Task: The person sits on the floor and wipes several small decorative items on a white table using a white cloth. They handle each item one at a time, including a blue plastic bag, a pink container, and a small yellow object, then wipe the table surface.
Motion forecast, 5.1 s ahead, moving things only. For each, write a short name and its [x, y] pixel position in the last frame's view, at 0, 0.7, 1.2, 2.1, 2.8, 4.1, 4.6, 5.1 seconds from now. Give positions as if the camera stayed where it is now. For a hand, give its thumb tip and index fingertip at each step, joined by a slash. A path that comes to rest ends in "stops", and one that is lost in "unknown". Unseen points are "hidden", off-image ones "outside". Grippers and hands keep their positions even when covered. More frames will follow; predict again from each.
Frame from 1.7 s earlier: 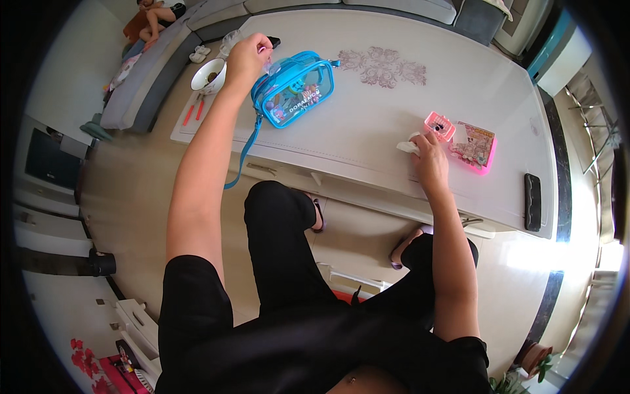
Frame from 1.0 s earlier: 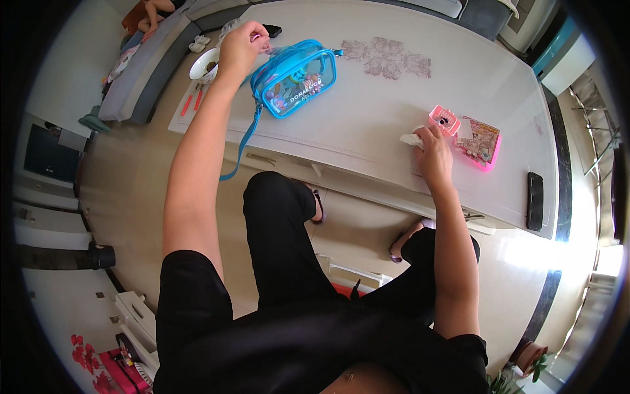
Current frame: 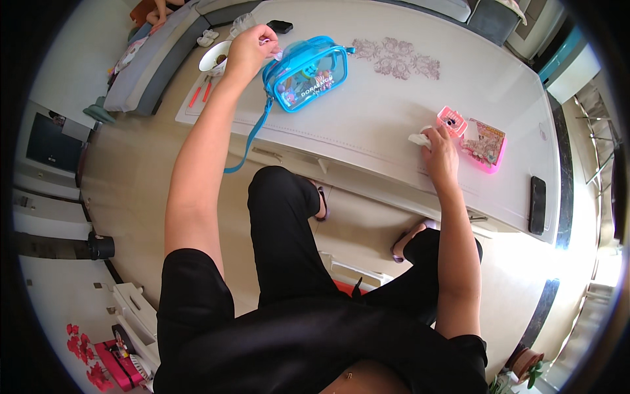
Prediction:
white cloth: [419, 138] [418, 139] [411, 150] [509, 177] [486, 157] [471, 179] [462, 148] [450, 119]
pink cartoon sticker pack: [482, 142] [482, 142] [482, 142] [482, 142] [478, 131] [440, 143] [441, 119] [435, 133]
left hand: [274, 42]/[275, 41] [287, 50]/[286, 46] [427, 130]/[441, 103] [466, 165]/[479, 124] [463, 134]/[464, 128] [415, 141]/[428, 137] [426, 140]/[435, 127] [424, 141]/[435, 133]
right hand: [424, 148]/[424, 136] [422, 149]/[423, 137] [416, 157]/[417, 142] [517, 171]/[514, 162] [482, 157]/[496, 150] [476, 172]/[467, 147] [429, 140]/[433, 120] [451, 128]/[449, 106]

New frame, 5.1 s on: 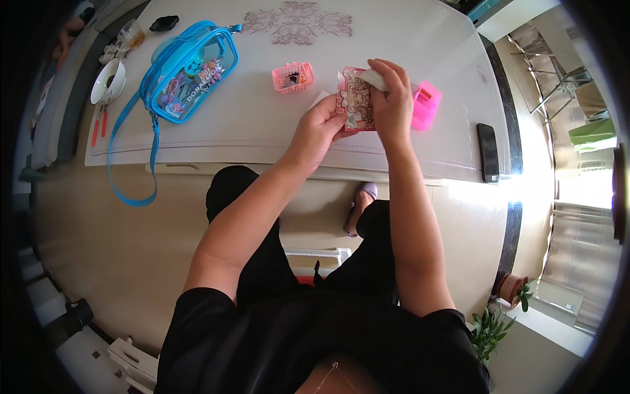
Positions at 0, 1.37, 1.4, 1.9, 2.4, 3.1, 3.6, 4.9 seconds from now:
white cloth: [373, 79] [384, 87] [372, 91] [356, 83] [416, 90] [383, 75] [360, 105] [398, 100]
pink cartoon sticker pack: [357, 99] [347, 75] [347, 74] [347, 94] [355, 86] [365, 113] [354, 80] [342, 87]
left hand: [345, 112]/[357, 99] [328, 94]/[337, 79] [329, 95]/[338, 80] [347, 104]/[358, 92] [330, 101]/[339, 84] [349, 119]/[361, 106] [332, 102]/[341, 86] [320, 92]/[334, 83]
right hand: [376, 89]/[370, 64] [381, 92]/[385, 72] [369, 97]/[372, 76] [357, 85]/[350, 65] [409, 91]/[413, 75] [383, 78]/[382, 64] [355, 114]/[360, 95] [394, 102]/[391, 89]

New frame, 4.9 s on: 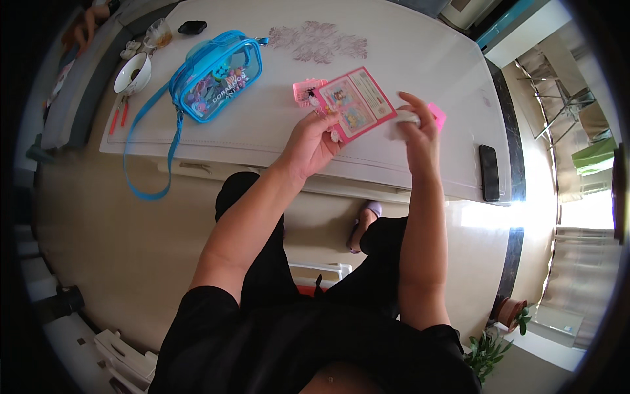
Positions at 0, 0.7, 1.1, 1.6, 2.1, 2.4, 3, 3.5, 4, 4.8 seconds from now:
white cloth: [405, 118] [406, 108] [350, 124] [429, 106] [353, 119] [390, 95] [356, 122] [419, 101] [337, 132] [402, 120]
pink cartoon sticker pack: [354, 103] [364, 110] [376, 103] [362, 107] [377, 97] [365, 123] [393, 99] [357, 102] [350, 89] [364, 106]
left hand: [334, 106]/[347, 100] [341, 106]/[358, 102] [360, 131]/[366, 113] [349, 124]/[357, 103] [360, 133]/[369, 117] [350, 139]/[361, 127] [348, 127]/[357, 111] [336, 106]/[346, 101] [319, 93]/[342, 91] [329, 95]/[340, 93]
right hand: [400, 120]/[398, 108] [406, 110]/[408, 95] [351, 128]/[349, 110] [422, 106]/[426, 94] [352, 121]/[349, 105] [387, 97]/[386, 82] [359, 122]/[354, 102] [414, 104]/[417, 89] [346, 127]/[338, 114] [396, 118]/[395, 106]

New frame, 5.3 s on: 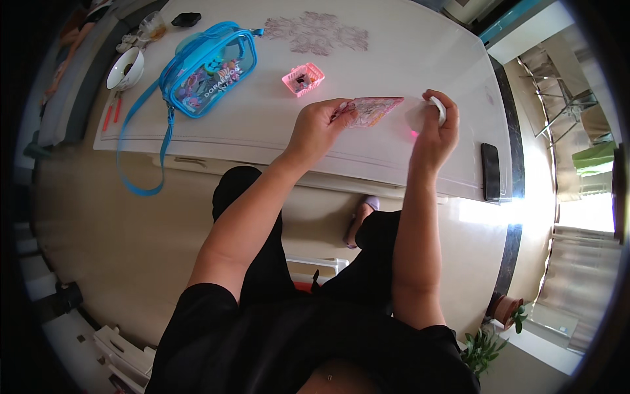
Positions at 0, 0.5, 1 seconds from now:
white cloth: [431, 111] [386, 97] [361, 119]
pink cartoon sticker pack: [371, 110] [362, 121] [355, 105]
left hand: [354, 112]/[354, 107] [361, 115]/[361, 114] [339, 105]/[347, 101]
right hand: [425, 108]/[427, 94] [387, 104]/[385, 83] [362, 126]/[358, 97]

